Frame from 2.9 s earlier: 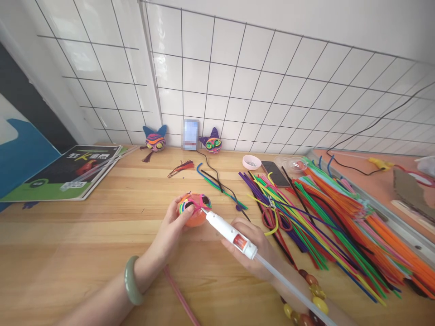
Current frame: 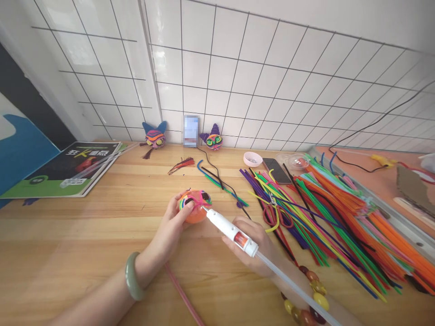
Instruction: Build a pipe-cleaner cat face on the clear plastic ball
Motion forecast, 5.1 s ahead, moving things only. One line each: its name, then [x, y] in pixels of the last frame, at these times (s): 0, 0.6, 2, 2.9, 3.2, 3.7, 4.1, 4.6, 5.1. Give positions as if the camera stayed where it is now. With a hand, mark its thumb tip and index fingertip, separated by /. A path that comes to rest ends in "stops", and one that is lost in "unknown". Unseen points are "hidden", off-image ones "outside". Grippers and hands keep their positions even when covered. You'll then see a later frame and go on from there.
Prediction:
plastic ball with pipe-cleaner cat face: [194, 206] [195, 207] [195, 206] [196, 206] [196, 207] [195, 207] [195, 207] [190, 202] [163, 186]
white hot glue gun: [232, 232] [231, 233] [232, 232] [231, 233] [231, 233] [232, 232] [231, 233] [228, 241] [213, 247]
left hand: [192, 202]/[191, 193] [193, 202]/[192, 193] [191, 201]/[191, 192] [193, 202]/[192, 191] [192, 202]/[191, 192] [193, 202]/[191, 192] [193, 201]/[191, 191] [186, 197]/[186, 188] [159, 181]/[155, 177]
right hand: [227, 237]/[235, 244] [226, 239]/[236, 244] [227, 238]/[233, 243] [227, 238]/[233, 243] [226, 237]/[234, 243] [226, 237]/[234, 244] [227, 238]/[233, 244] [226, 245]/[232, 250] [234, 239]/[221, 231]

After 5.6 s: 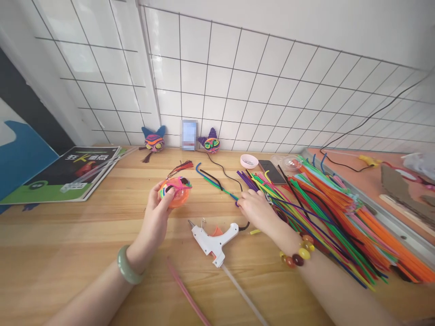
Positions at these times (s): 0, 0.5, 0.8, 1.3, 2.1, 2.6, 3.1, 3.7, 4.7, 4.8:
plastic ball with pipe-cleaner cat face: [175, 192] [184, 199] [187, 201] [191, 204] [193, 206] stops
small purple pipe-cleaner coil: [238, 203] [199, 202] [199, 201] [198, 204] [200, 206] [201, 208] stops
left hand: [172, 190]/[168, 181] [180, 195]/[178, 186] [187, 199]/[182, 190] [189, 200]/[187, 191] [191, 201]/[191, 191] [193, 202]/[192, 193] [201, 210]/[193, 191] stops
right hand: [241, 205]/[240, 209] [211, 207]/[205, 208] [210, 206]/[203, 208] [208, 209]/[200, 208] [206, 208]/[200, 204] [208, 211]/[201, 209] stops

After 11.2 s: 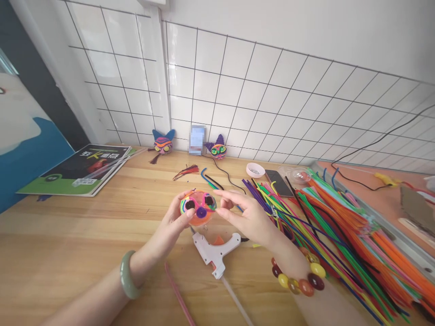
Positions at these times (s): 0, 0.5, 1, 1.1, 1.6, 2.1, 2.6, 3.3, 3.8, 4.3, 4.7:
plastic ball with pipe-cleaner cat face: [198, 207] [183, 193] [184, 197] [184, 198] [188, 197] [185, 194] [174, 189] [191, 203] [211, 222] [211, 220] [210, 218]
white hot glue gun: [213, 253] [213, 253] [213, 253] [213, 253] [213, 253] [213, 253] [211, 250] [217, 207] [214, 200] stops
small purple pipe-cleaner coil: [201, 213] [190, 200] [188, 205] [188, 206] [185, 194] [184, 191] [180, 189] [194, 206] [215, 233] stops
left hand: [193, 207]/[195, 193] [182, 196]/[178, 181] [183, 199]/[180, 183] [184, 200]/[181, 184] [179, 192]/[186, 186] [176, 192]/[179, 182] [173, 190]/[167, 179] [185, 204]/[182, 187] [205, 227]/[205, 201] [207, 228]/[204, 200] [206, 228]/[201, 196]
right hand: [220, 209]/[211, 192] [218, 213]/[210, 197] [215, 217]/[207, 201] [216, 217]/[207, 204] [209, 217]/[209, 216] [211, 217]/[213, 225] [229, 248]/[223, 245] [229, 210]/[225, 192] [221, 239]/[212, 229] [220, 235]/[212, 229] [217, 237]/[219, 199]

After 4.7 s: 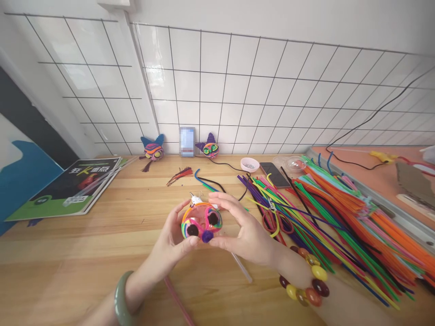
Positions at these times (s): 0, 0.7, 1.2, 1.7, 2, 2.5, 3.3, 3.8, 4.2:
plastic ball with pipe-cleaner cat face: [202, 223] [201, 220] [199, 218] [191, 207] [180, 200] [183, 201] [198, 217] stops
small purple pipe-cleaner coil: [207, 236] [206, 233] [202, 232] [192, 218] [181, 205] [186, 208] [210, 230] stops
left hand: [198, 235]/[192, 200] [202, 242]/[188, 200] [198, 235]/[186, 198] [189, 220]/[178, 194] [179, 208]/[171, 190] [183, 211]/[172, 191] [203, 236]/[187, 201] [203, 234]/[187, 201] [202, 232]/[187, 200]
right hand: [210, 242]/[209, 202] [207, 244]/[209, 197] [206, 239]/[208, 196] [214, 230]/[215, 192] [219, 220]/[214, 201] [217, 225]/[209, 217] [223, 222]/[218, 228] stops

